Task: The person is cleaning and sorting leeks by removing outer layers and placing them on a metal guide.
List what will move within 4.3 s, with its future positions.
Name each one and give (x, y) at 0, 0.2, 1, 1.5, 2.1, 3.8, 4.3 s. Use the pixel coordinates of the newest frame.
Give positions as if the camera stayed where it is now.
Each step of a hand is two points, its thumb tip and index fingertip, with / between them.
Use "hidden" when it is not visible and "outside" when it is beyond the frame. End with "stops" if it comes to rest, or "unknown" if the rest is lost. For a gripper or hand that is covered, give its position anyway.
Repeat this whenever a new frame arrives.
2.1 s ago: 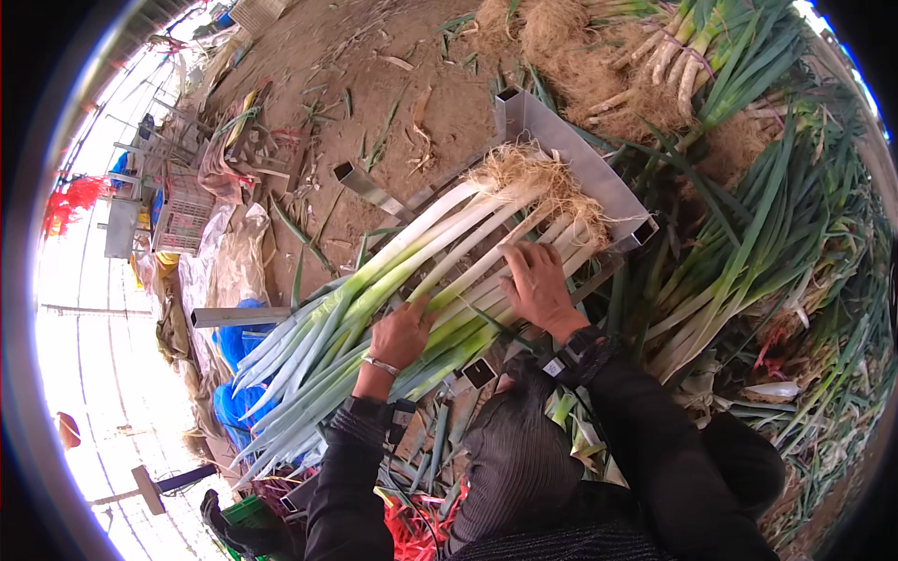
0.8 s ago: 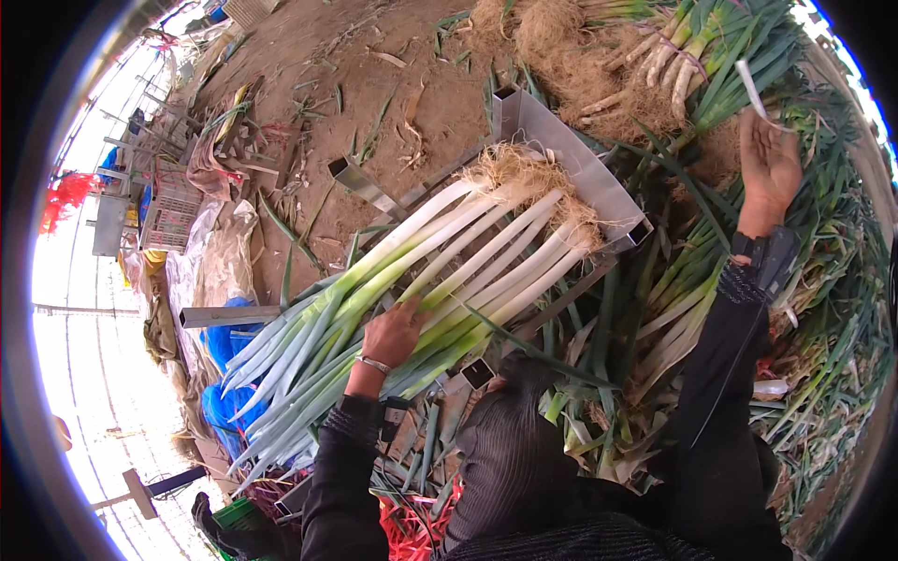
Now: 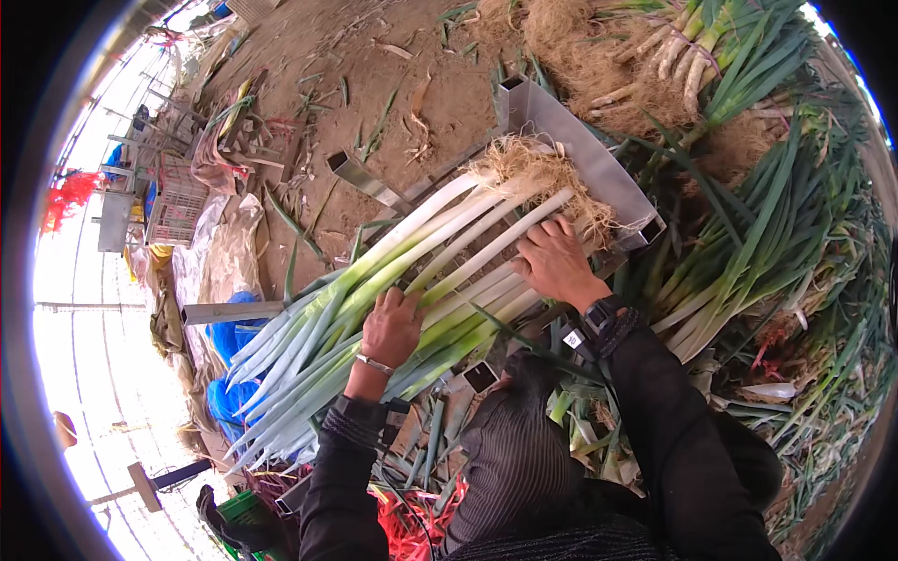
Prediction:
long leek with green leaves: (431, 269) (431, 269) (416, 282) (398, 278) (109, 281) (417, 303) (413, 271)
left hand: (425, 311)/(420, 294) (429, 315)/(422, 297) (414, 296)/(402, 280) (395, 309)/(380, 293) (128, 279)/(113, 273) (399, 292)/(402, 284) (397, 294)/(394, 273)
right hand: (517, 264)/(526, 251) (520, 262)/(527, 242) (505, 258)/(507, 248) (504, 258)/(505, 247) (504, 258)/(507, 250) (502, 259)/(504, 243) (503, 259)/(504, 243)

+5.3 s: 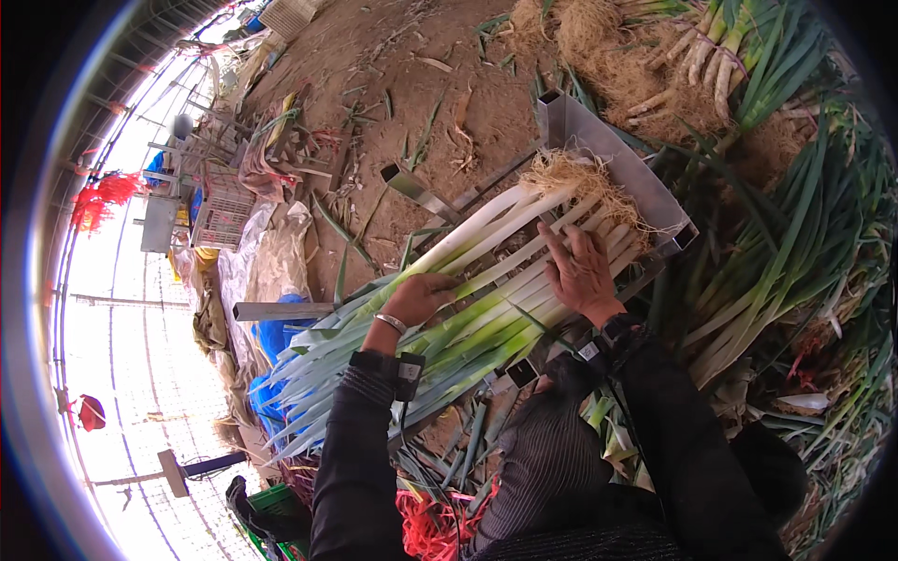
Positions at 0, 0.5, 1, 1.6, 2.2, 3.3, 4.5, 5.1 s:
thick white leek: (443, 268) (443, 268) (443, 268) (443, 268) (443, 268) (485, 290) (473, 286) (466, 287)
left hand: (453, 297)/(456, 285) (476, 311)/(476, 280) (472, 304)/(472, 279) (478, 306)/(475, 289) (419, 292)/(409, 268) (483, 308)/(482, 278) (485, 290)/(480, 272) (416, 368)/(397, 316)
right hand: (555, 261)/(545, 222) (554, 262)/(544, 225) (553, 264)/(541, 231) (532, 270)/(534, 243) (536, 270)/(539, 247) (539, 268)/(539, 248) (535, 248)/(538, 230) (532, 250)/(538, 232)

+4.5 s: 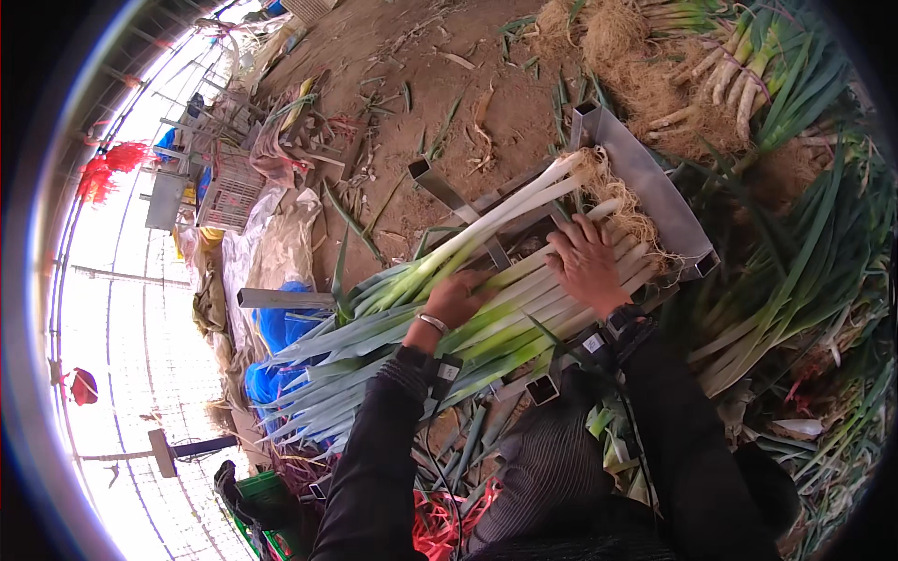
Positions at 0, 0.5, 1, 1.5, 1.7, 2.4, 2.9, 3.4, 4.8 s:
slender white leek: (435, 258) (435, 258) (435, 258) (453, 247) (461, 244) (477, 257) (186, 185) hidden (460, 184)
pair of leeks: (448, 262) (448, 262) (448, 262) (461, 254) (468, 251) (462, 266) (189, 205) hidden (734, 250)
left hand: (497, 294)/(492, 275) (420, 368)/(404, 313) (426, 295)/(424, 290) (453, 273)/(440, 243) (458, 275)/(449, 244) (448, 285)/(436, 264) (216, 204)/(199, 200) unknown

